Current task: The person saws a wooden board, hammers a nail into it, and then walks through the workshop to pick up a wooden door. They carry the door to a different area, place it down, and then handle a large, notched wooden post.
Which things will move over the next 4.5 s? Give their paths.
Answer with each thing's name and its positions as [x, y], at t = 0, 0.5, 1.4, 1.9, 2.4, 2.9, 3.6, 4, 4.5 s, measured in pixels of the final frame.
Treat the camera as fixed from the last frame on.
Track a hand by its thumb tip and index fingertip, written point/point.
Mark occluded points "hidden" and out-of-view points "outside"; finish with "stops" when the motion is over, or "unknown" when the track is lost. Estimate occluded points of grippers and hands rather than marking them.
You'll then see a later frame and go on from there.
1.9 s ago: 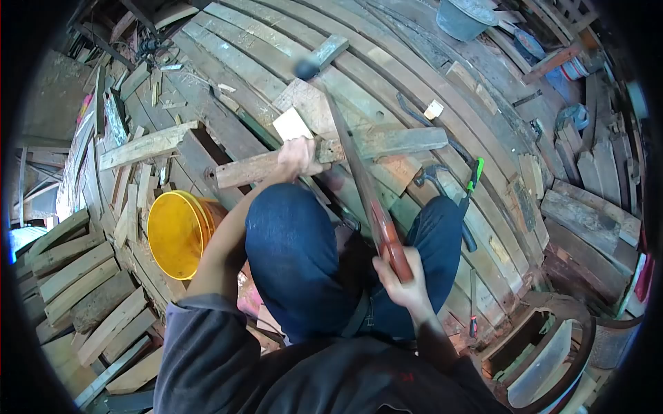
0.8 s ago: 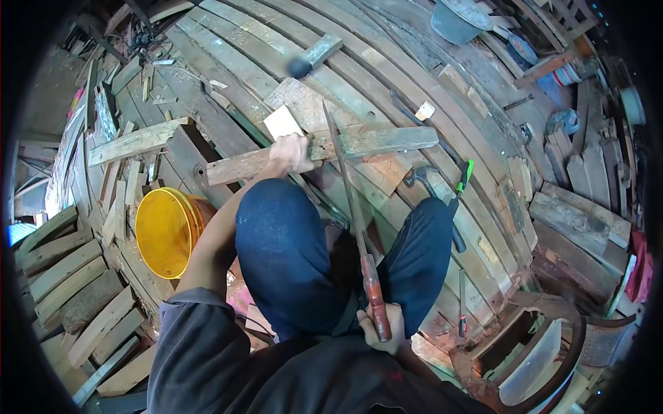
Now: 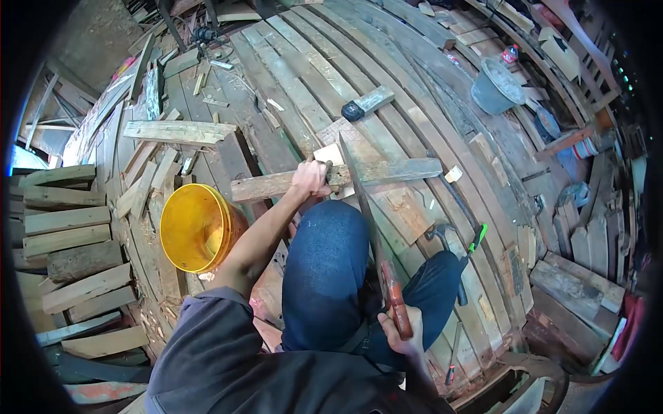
hand saw with red-brown handle: [375, 238] [371, 238] [369, 205] [382, 229] [385, 239] [372, 205] [382, 227] [383, 236] [385, 239]
left hand: [331, 187]/[325, 163] [330, 191]/[324, 173] [331, 191]/[328, 171] [336, 196]/[328, 174] [333, 193]/[329, 169] [332, 192]/[327, 172] [336, 185]/[327, 164] [332, 189]/[327, 164] [317, 198]/[309, 189]
right hand: [381, 315]/[393, 326] [378, 313]/[387, 324] [376, 264]/[384, 274] [392, 302]/[401, 309] [395, 309]/[403, 314] [381, 266]/[390, 274] [393, 293]/[403, 300] [386, 301]/[396, 308] [386, 301]/[397, 307]

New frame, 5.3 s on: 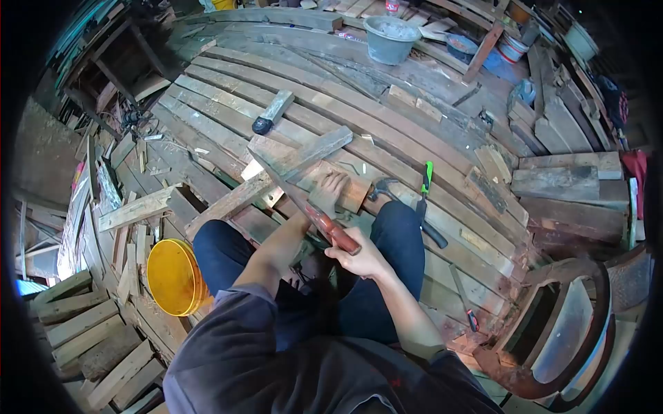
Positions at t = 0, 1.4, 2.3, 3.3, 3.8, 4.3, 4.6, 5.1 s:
hand saw with red-brown handle: [302, 204] [283, 202] [291, 207] [286, 199] [275, 191] [283, 195] [283, 197] [275, 198]
long weathered wooden board: [269, 179] [269, 179] [269, 179] [260, 173] [254, 172] [260, 172] stops
left hand: [342, 211]/[348, 177] [357, 215]/[363, 193] [221, 189]/[223, 187] [244, 201]/[229, 188] [240, 199]/[225, 188] [244, 198]/[229, 181] stops
right hand: [329, 253]/[345, 253] [311, 247]/[324, 250] [322, 258]/[336, 259] [317, 252]/[331, 252] [311, 240]/[323, 241] [309, 245]/[326, 245] [309, 248]/[325, 246] [303, 250]/[317, 246]

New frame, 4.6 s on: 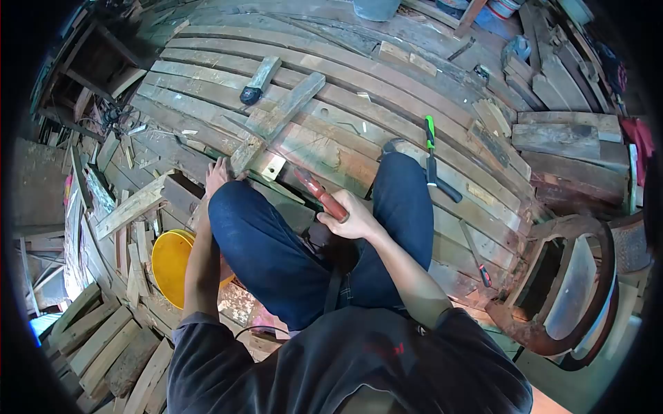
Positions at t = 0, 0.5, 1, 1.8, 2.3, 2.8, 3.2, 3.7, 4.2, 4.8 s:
hand saw with red-brown handle: [288, 166] [280, 169] [281, 157] [282, 150] [272, 148] [269, 145] [267, 147] [253, 136] [256, 136] [272, 152]
long weathered wooden board: [256, 142] [254, 144] [240, 149] [250, 150] [249, 148] [240, 145] stops
left hand: [247, 174]/[226, 159] [241, 177]/[224, 160] [243, 175]/[222, 163] [247, 178]/[229, 163] [242, 178]/[227, 156] [249, 163]/[234, 147] [248, 166]/[237, 148] [247, 167]/[235, 149] [248, 164]/[234, 146] [250, 163]/[234, 143]
right hand: [323, 218]/[339, 214] [317, 221]/[331, 215] [326, 204]/[340, 201] [328, 194]/[340, 194] [315, 192]/[327, 191] [312, 188]/[321, 188] [306, 193]/[316, 194] [282, 172]/[291, 175] [287, 174]/[295, 175] [305, 202]/[317, 203]

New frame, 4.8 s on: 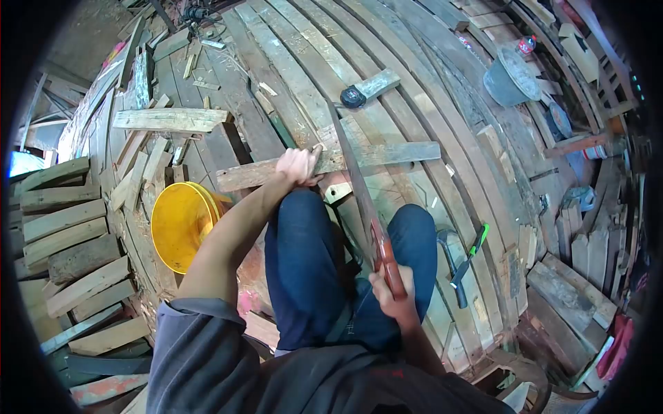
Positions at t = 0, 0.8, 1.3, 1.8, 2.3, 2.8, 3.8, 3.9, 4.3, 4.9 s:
hand saw with red-brown handle: [365, 205] [371, 208] [367, 193] [358, 163] [357, 171] [367, 195] [363, 178] [356, 149] [378, 200] [365, 180]
right hand: [370, 277]/[380, 285] [378, 278]/[387, 285] [373, 258]/[382, 267] [369, 222]/[377, 233] [362, 234]/[370, 241] [370, 265]/[380, 271] [370, 245]/[378, 250] [360, 204]/[369, 213] [386, 270]/[399, 271] [379, 237]/[379, 244]

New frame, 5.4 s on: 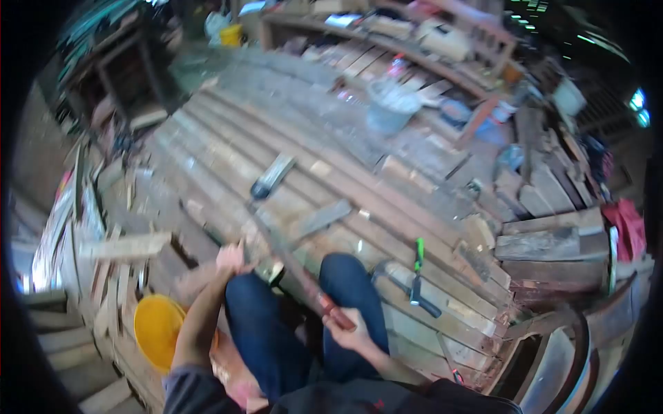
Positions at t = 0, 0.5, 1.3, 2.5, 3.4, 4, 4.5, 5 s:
left hand: [258, 264]/[240, 238] [258, 259]/[252, 262] [260, 268]/[240, 256] [262, 268]/[242, 253] [263, 268]/[242, 256] [263, 269]/[244, 257] [263, 266]/[241, 255] [259, 263]/[240, 251]
right hand: [326, 318]/[331, 321] [321, 313]/[326, 315] [336, 326]/[341, 332] [316, 309]/[323, 314] [314, 306]/[317, 308] [321, 312]/[327, 319] [316, 315]/[320, 318] [320, 319]/[319, 314]

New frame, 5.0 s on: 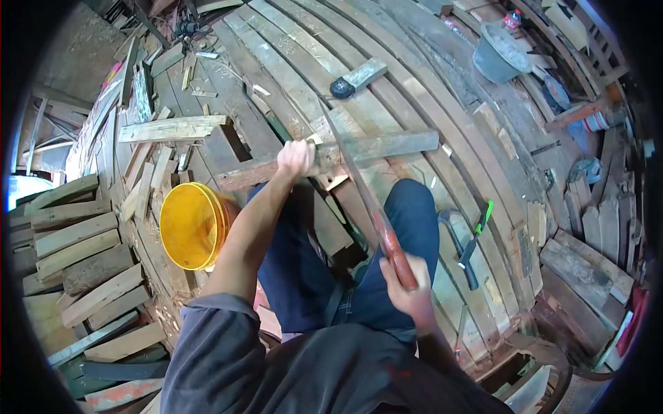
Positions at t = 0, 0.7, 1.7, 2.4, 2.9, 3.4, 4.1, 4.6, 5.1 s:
hand saw with red-brown handle: [368, 199] [372, 208] [495, 219] [501, 285] [498, 285] [490, 285] [488, 285] stops
long weathered wooden board: [328, 156] [330, 156] [330, 147] [327, 135] [324, 124] [327, 139] [332, 149] stops
left hand: [322, 167]/[303, 148] [327, 172]/[306, 154] [323, 162]/[312, 138] [323, 138]/[310, 124] [314, 116]/[297, 122] [322, 151]/[306, 124] [321, 165]/[313, 131] [324, 162]/[310, 131] [322, 166]/[317, 136]
right hand: [385, 260]/[385, 254] [390, 275]/[397, 280] [490, 293]/[486, 299] [471, 322]/[477, 321] [465, 322]/[470, 322] [458, 322]/[461, 321] [450, 314]/[460, 306] [439, 312]/[449, 302] [434, 310]/[445, 298]

